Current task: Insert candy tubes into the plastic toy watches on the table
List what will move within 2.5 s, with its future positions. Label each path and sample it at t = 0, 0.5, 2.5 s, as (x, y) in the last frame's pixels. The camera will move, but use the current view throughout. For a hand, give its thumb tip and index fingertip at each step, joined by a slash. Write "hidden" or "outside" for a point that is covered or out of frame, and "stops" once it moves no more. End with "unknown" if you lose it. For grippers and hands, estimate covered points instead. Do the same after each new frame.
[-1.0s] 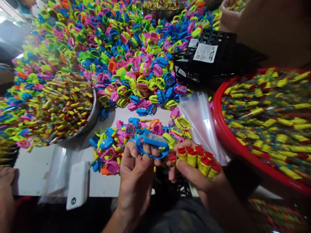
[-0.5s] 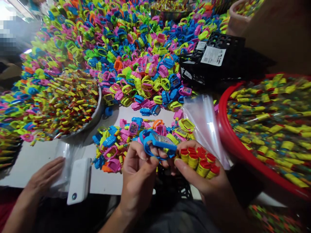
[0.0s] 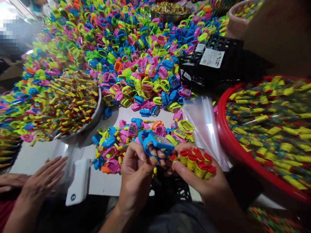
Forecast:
bunch of yellow candy tubes with red caps: (197, 163) (201, 162) (189, 172)
left hand: (155, 157)/(143, 160) (160, 158)/(150, 159) (90, 132)/(83, 127)
right hand: (170, 158)/(176, 151) (173, 163)/(182, 157) (164, 169)/(163, 170)

